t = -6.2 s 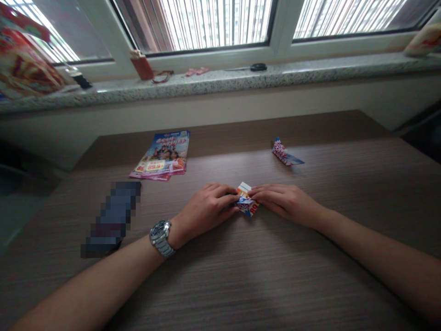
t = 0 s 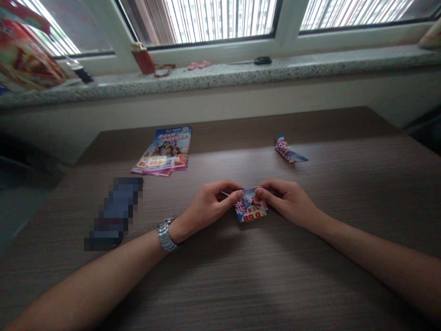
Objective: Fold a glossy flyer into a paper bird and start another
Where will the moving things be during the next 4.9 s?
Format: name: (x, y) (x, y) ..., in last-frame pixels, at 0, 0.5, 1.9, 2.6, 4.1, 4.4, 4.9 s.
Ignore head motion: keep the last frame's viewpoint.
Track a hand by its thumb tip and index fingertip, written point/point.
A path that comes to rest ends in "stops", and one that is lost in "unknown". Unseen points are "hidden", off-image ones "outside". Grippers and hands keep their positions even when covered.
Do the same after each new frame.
folded glossy flyer paper: (250, 204) (245, 197) (246, 198) (246, 202) (237, 201) (236, 201) (239, 198)
left hand: (243, 194)/(244, 195) (241, 190)/(237, 194) (239, 191)/(235, 189) (239, 194)/(242, 187) (231, 187)/(236, 188) (230, 187)/(235, 189) (233, 188)/(237, 184)
right hand: (256, 192)/(255, 200) (252, 198)/(249, 195) (257, 188)/(253, 193) (254, 191)/(252, 196) (251, 205)/(239, 190) (250, 209)/(238, 191) (251, 209)/(240, 188)

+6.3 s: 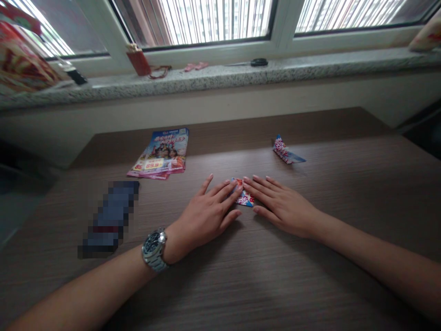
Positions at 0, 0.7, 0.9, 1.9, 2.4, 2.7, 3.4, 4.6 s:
left hand: (241, 213)/(245, 189) (240, 212)/(246, 191) (240, 212)/(246, 191) (239, 212)/(247, 191) (232, 214)/(240, 200) (230, 203)/(239, 194) (235, 209)/(243, 191) (235, 205)/(242, 193)
right hand: (253, 209)/(242, 186) (263, 203)/(255, 180) (264, 201)/(256, 179) (257, 210)/(245, 184) (257, 211)/(245, 184) unknown

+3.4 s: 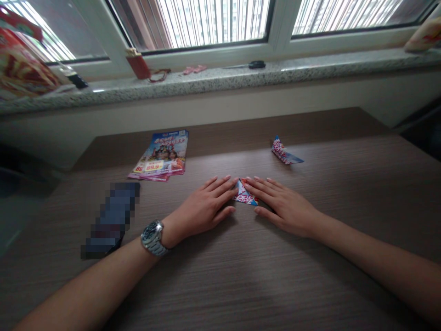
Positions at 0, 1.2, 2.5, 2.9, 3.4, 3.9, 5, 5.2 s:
left hand: (234, 210)/(242, 192) (235, 206)/(241, 194) (233, 203)/(239, 196) (230, 196)/(232, 191) (232, 197)/(230, 194) (233, 197)/(231, 191) (233, 206)/(246, 193) (232, 206)/(246, 194)
right hand: (255, 210)/(243, 186) (256, 214)/(242, 190) (261, 196)/(254, 195) (259, 196)/(254, 191) (254, 197)/(248, 183) (254, 199)/(243, 190) (255, 199)/(246, 194) (255, 197)/(248, 188)

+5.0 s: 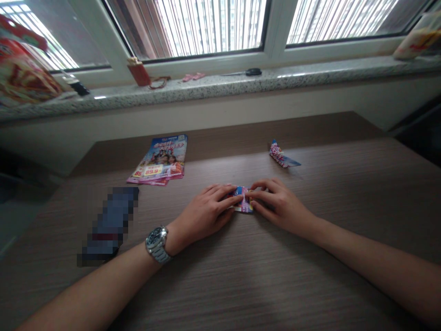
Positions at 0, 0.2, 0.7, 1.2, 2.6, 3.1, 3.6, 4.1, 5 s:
folded glossy flyer paper: (242, 200) (242, 199) (244, 203) (244, 201) (241, 189) (241, 201) (241, 199) stops
left hand: (232, 210)/(245, 197) (231, 210)/(245, 198) (233, 211)/(249, 202) (232, 211)/(250, 205) (234, 212)/(242, 195) (235, 211)/(243, 201) (236, 211)/(242, 206) (236, 212)/(238, 208) (234, 202)/(233, 199)
right hand: (253, 203)/(245, 198) (254, 201)/(246, 191) (254, 199)/(251, 191) (254, 199)/(253, 193) (254, 203)/(244, 196) (253, 210)/(240, 202) (253, 212)/(243, 206) (254, 210)/(247, 208) (249, 199)/(243, 192)

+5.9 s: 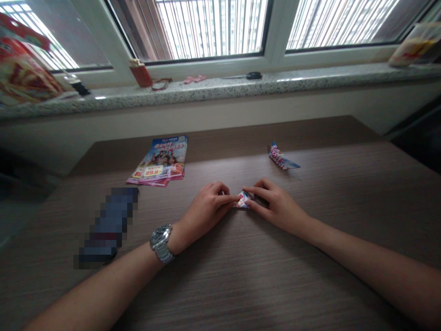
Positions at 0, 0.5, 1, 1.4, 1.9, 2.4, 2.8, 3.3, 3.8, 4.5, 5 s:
left hand: (235, 204)/(244, 199) (236, 203)/(240, 197) (234, 200)/(237, 201) (238, 201)/(239, 196) (238, 198)/(237, 194) (237, 198)/(235, 198) (237, 197)/(238, 195) (237, 198)/(237, 193) (236, 196)/(236, 200) (236, 195)/(239, 197) (233, 193)/(239, 197)
right hand: (247, 203)/(241, 191) (247, 206)/(248, 197) (249, 205)/(250, 197) (249, 200)/(250, 203) (251, 199)/(250, 202) (250, 201)/(248, 203) (250, 201)/(249, 196) (250, 200)/(250, 203) stops

